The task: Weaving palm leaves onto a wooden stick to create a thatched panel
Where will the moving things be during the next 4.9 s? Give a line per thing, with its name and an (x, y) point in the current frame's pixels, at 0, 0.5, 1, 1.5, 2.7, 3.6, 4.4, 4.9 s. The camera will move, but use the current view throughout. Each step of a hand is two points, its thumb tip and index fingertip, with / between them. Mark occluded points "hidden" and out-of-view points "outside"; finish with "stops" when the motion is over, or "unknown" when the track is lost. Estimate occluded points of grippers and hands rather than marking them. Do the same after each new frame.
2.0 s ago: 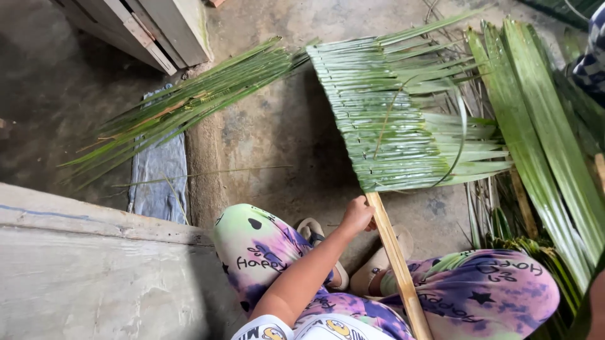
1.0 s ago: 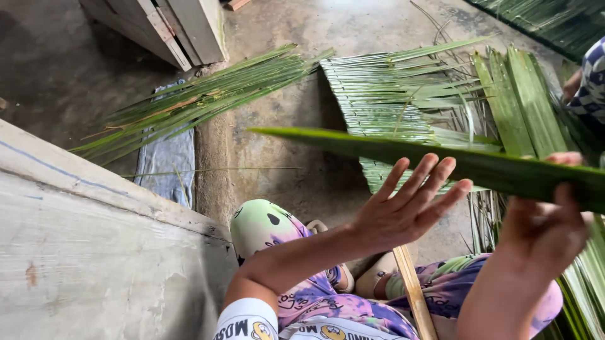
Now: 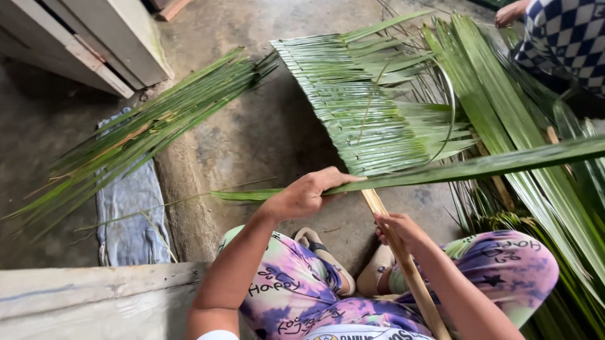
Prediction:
long green palm leaf: hidden (395, 170) (392, 181) (368, 194) (265, 221) stops
long green palm leaf: hidden hidden hidden hidden hidden (220, 188) (344, 193) (260, 211)
long green palm leaf: (440, 174) (378, 199) (382, 201) (365, 215) (348, 223) (349, 211) (361, 212) (369, 205)
left hand: (344, 192)/(358, 176) (338, 211)/(343, 213) (347, 201)/(345, 203) (361, 206)/(361, 187) (292, 218)/(294, 219) (249, 174)/(257, 166) (356, 191)/(359, 178) (273, 197)/(274, 195)
right hand: (377, 214)/(379, 222) (436, 182)/(432, 169) (413, 178)/(417, 174) (399, 186)/(403, 190) (396, 193)/(396, 192) (402, 192)/(401, 187) (405, 192)/(408, 192) (417, 191)/(425, 190)

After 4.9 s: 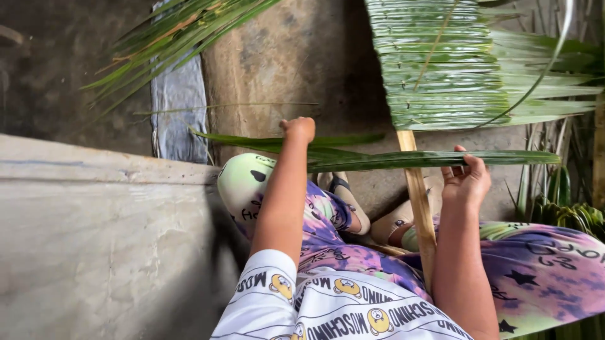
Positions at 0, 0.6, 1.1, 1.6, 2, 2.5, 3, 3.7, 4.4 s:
long green palm leaf: (288, 142) (274, 142) stops
long green palm leaf: (406, 161) (406, 153) (397, 147) (389, 144) (383, 137) (274, 130) (292, 134) (314, 128) (310, 127)
left hand: (307, 131)/(309, 129) (395, 169)/(398, 144) (393, 163)/(395, 142) (391, 162)/(388, 135) (378, 151)/(384, 136) (278, 142)/(287, 130) (292, 134)/(299, 130) (303, 139)/(308, 130) (297, 138)/(304, 127)
right hand: (469, 156)/(479, 157) (451, 147)/(459, 148) (442, 146)/(452, 134) (441, 147)/(448, 145) (430, 152)/(438, 142) (471, 141)/(481, 134) (477, 161)/(484, 146) (540, 297)/(546, 294) (541, 293)/(543, 291)

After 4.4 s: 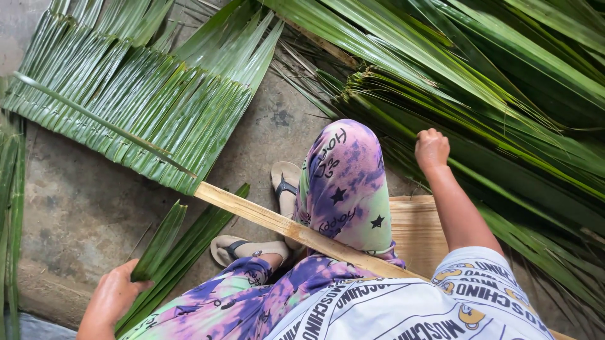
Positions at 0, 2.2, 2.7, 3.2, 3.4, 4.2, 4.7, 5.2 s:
long green palm leaf: (149, 264) (149, 284) (114, 301) outside outside (215, 183) (209, 186) (210, 184)
broad glossy palm leaf: (458, 161) hidden hidden (185, 157) (244, 163) (230, 185) (224, 188) (224, 185)
left hand: (148, 288)/(146, 269) (168, 280)/(163, 272) (129, 298)/(121, 283) outside outside (214, 184)/(194, 165) (208, 186)/(166, 173) (211, 186)/(163, 176)

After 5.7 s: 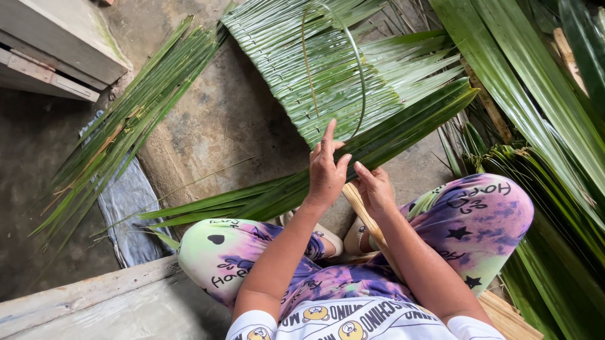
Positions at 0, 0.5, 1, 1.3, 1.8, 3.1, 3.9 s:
long green palm leaf: (348, 153) (345, 154) (315, 170) (301, 177) (291, 184) stops
broad glossy palm leaf: (357, 160) (355, 161) (324, 173) (311, 180) (301, 185) stops
left hand: (351, 157)/(332, 122) (355, 160)/(337, 126) (329, 157)/(323, 157) (325, 160)/(322, 157) (320, 160)/(317, 156) stops
right hand: (359, 163)/(356, 158) (358, 162)/(358, 160) (375, 144)/(380, 151) (368, 147)/(372, 153) (356, 146)/(362, 152) (348, 148)/(356, 153) (349, 147)/(359, 154)

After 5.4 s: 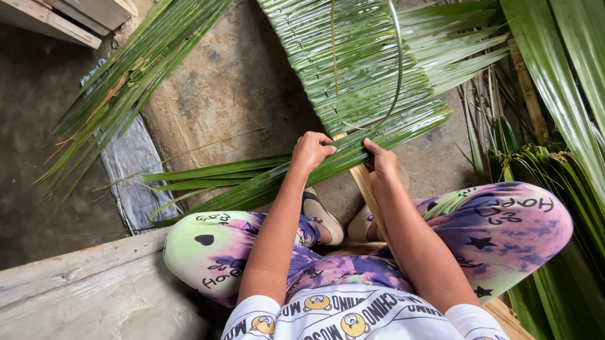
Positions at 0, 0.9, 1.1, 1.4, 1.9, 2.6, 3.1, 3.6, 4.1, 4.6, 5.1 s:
long green palm leaf: (298, 172) (297, 172) (297, 172) (295, 175) (299, 170) (312, 169) (317, 161) (334, 161) (341, 160) (348, 152) (349, 154)
broad glossy palm leaf: (307, 175) (307, 175) (308, 175) (306, 177) (308, 173) (322, 173) (327, 166) (344, 164) (351, 162) (360, 153) (368, 152)
left hand: (333, 151)/(333, 145) (332, 150)/(330, 145) (332, 150)/(330, 144) (330, 151)/(329, 144) (333, 151)/(331, 146) (342, 152)/(319, 156) (348, 148)/(329, 154) (359, 148)/(343, 152) (358, 146)/(346, 147) (358, 143)/(347, 143) (353, 144)/(341, 145)
right hand: (366, 137)/(376, 145) (366, 133)/(374, 144) (365, 132)/(371, 143) (364, 132)/(370, 144) (366, 133)/(372, 145) (368, 138)/(375, 148) (366, 139)/(372, 150) (368, 142)/(373, 152) (363, 148)/(373, 165) (391, 133)/(391, 142) (383, 132)/(396, 136)

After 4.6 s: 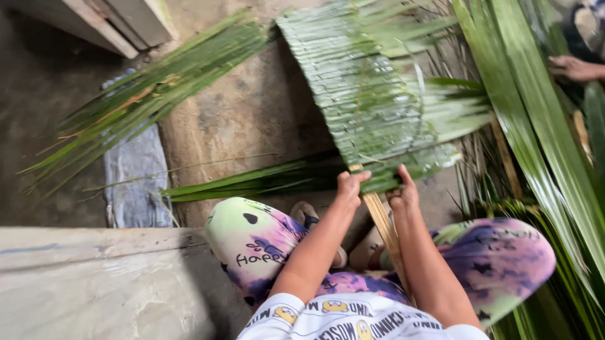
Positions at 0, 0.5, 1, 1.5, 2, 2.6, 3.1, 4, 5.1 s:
broad glossy palm leaf: (373, 181) (381, 181) (382, 180) (380, 182) (386, 180) (374, 181) (373, 181) (378, 175) (377, 174)
left hand: (373, 172)/(362, 172) (370, 173)/(357, 172) (369, 173)/(356, 173) (369, 174)/(358, 173) (374, 170)/(363, 170) (346, 167)/(351, 170) (345, 166)/(348, 170) (349, 159)/(343, 165) (348, 159)/(346, 164)
right hand: (403, 166)/(401, 175) (396, 164)/(406, 170) (403, 156)/(403, 168) (407, 157)/(407, 167) (416, 156)/(422, 168) (404, 164)/(409, 177) (402, 162)/(405, 175) (406, 160)/(410, 173) (408, 154)/(414, 167)

